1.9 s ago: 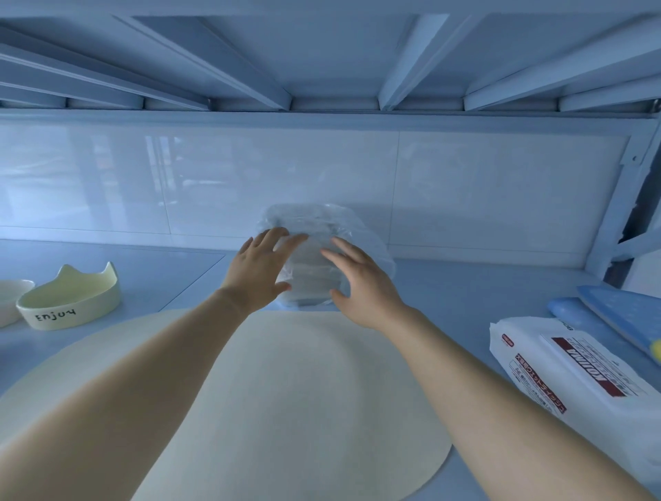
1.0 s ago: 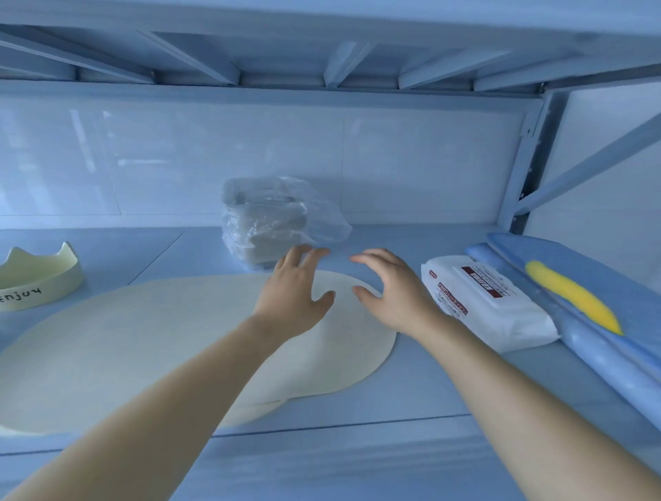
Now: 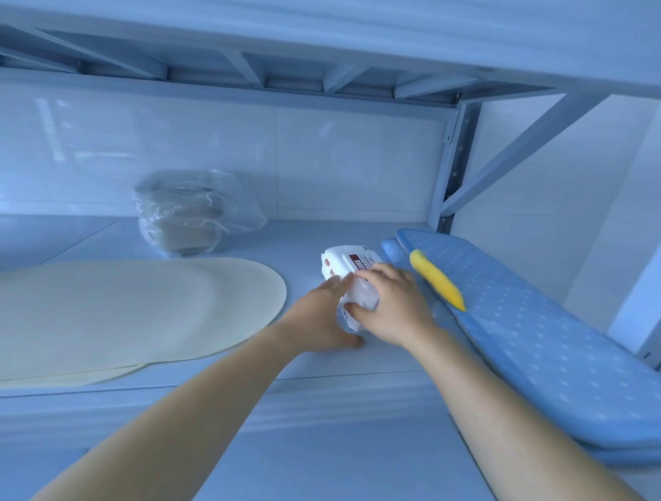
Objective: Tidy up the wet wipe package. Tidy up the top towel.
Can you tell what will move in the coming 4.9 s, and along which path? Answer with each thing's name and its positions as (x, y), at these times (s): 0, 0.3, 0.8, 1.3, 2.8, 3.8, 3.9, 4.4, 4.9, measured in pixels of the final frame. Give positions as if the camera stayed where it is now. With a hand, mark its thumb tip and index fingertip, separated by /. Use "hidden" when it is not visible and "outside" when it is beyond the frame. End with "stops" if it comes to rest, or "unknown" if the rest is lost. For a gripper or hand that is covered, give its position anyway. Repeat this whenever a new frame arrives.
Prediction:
left hand: (364, 341)/(355, 271) (350, 324)/(355, 284) (344, 342)/(333, 280) (283, 309)/(270, 279) outside outside outside outside unknown
right hand: (345, 302)/(353, 274) (337, 309)/(347, 275) (334, 298)/(351, 276) (280, 299)/(285, 270) outside outside outside outside outside

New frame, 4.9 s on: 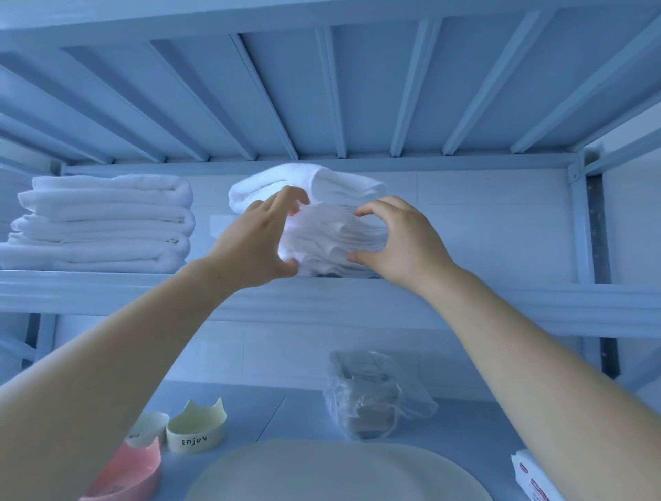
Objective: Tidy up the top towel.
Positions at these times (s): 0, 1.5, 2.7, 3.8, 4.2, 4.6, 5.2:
stack of thick folded white towels: (315, 221) (286, 223) stops
stack of folded white towels: (103, 224) (103, 224) (103, 224) (146, 219) (158, 220) (185, 219) (209, 220)
left hand: (296, 261)/(306, 206) (180, 255)/(185, 223) (31, 248)/(36, 222) (54, 251)/(67, 228) (38, 262)/(48, 238) (58, 256)/(71, 242) (59, 255)/(76, 241)
right hand: (347, 254)/(354, 213) (200, 246)/(206, 227) (74, 249)/(87, 224) (103, 250)/(105, 248) (38, 247)/(48, 230) (93, 257)/(93, 244) (119, 259)/(110, 237)

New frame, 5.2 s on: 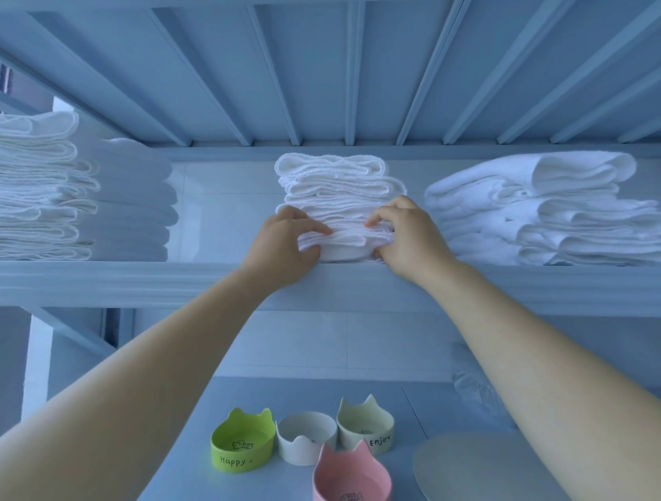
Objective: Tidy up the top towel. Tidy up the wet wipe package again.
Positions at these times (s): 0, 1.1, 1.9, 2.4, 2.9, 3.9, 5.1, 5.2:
stack of folded white towels: (339, 208) (322, 205) (322, 205) hidden hidden hidden hidden hidden
left hand: (315, 246)/(331, 229) (403, 318)/(407, 300) outside outside outside outside outside outside
right hand: (379, 250)/(366, 225) (425, 324)/(420, 303) outside outside outside outside outside outside

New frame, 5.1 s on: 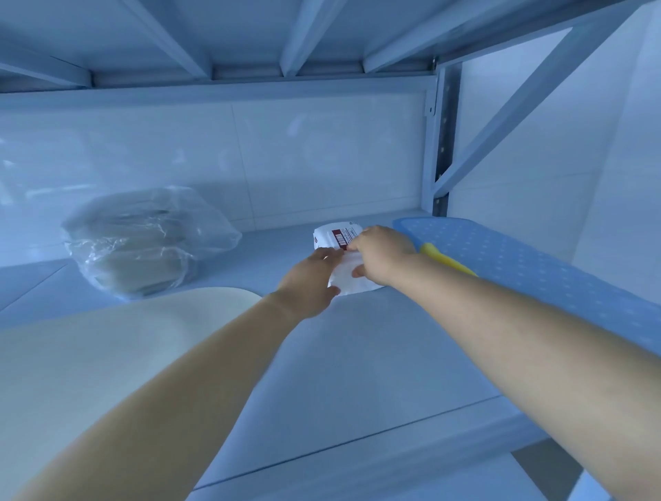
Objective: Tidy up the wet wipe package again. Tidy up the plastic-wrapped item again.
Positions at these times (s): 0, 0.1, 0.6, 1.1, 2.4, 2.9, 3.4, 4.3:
white wet wipe package: (346, 257) (344, 256) (337, 249) (335, 243) (312, 219) (308, 211) (308, 199) (308, 199)
left hand: (337, 284)/(343, 246) (336, 282)/(341, 245) (327, 270)/(321, 238) (330, 261)/(327, 237) (314, 238)/(319, 222) (311, 242)/(317, 222) (305, 247)/(311, 222) (160, 244)/(155, 212)
right hand: (352, 271)/(353, 256) (353, 269)/(353, 254) (360, 254)/(347, 244) (354, 252)/(350, 238) (341, 233)/(329, 219) (339, 234)/(327, 214) (339, 243)/(326, 218) (178, 228)/(177, 207)

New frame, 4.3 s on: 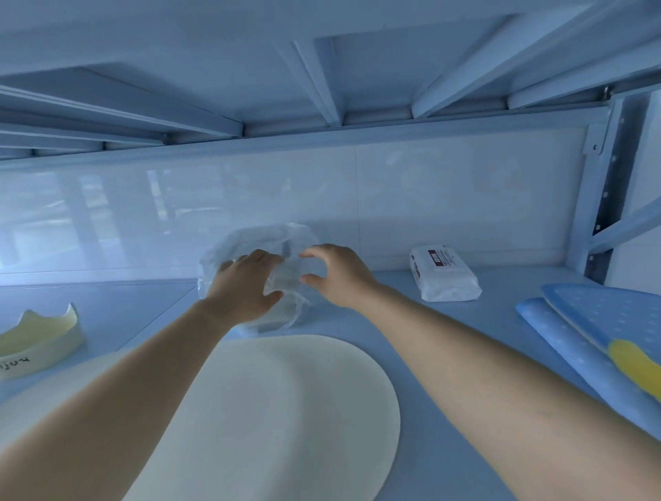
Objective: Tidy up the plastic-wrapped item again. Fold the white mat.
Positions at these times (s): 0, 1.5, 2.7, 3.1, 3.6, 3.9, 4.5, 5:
plastic-wrapped gray bundle: (262, 269) (360, 266) (384, 261) (391, 263) stops
left hand: (282, 289)/(281, 255) (363, 277)/(377, 242) (381, 283)/(399, 240) (373, 296)/(382, 247) (368, 304)/(376, 251) (359, 332)/(363, 281) (278, 458)/(279, 426) outside
right hand: (301, 275)/(301, 252) (380, 274)/(380, 247) (413, 274)/(413, 248) (418, 289)/(411, 246) (430, 302)/(416, 254) (421, 323)/(408, 275) (325, 451)/(312, 414) outside/(245, 490)

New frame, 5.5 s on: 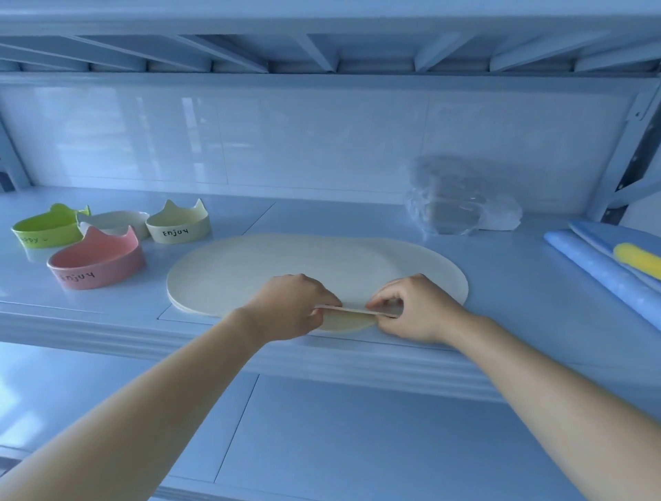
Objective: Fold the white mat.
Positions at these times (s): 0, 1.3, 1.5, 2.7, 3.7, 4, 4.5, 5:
white oval mats: (315, 274) (315, 274) (315, 273) (328, 276) (332, 271) (338, 259) (341, 268) (336, 275)
left hand: (322, 305)/(341, 305) (338, 307)/(337, 310) (347, 309)/(350, 305) (294, 309)/(318, 295) (236, 289)/(260, 280) (269, 257)/(284, 251) (299, 270)/(298, 281) (312, 297)/(316, 291)
right hand: (376, 318)/(365, 312) (384, 313)/(382, 306) (390, 311)/(386, 312) (378, 315)/(369, 309) (333, 298)/(333, 298) (342, 254)/(341, 273) (341, 253)/(341, 264) (329, 272)/(347, 278)

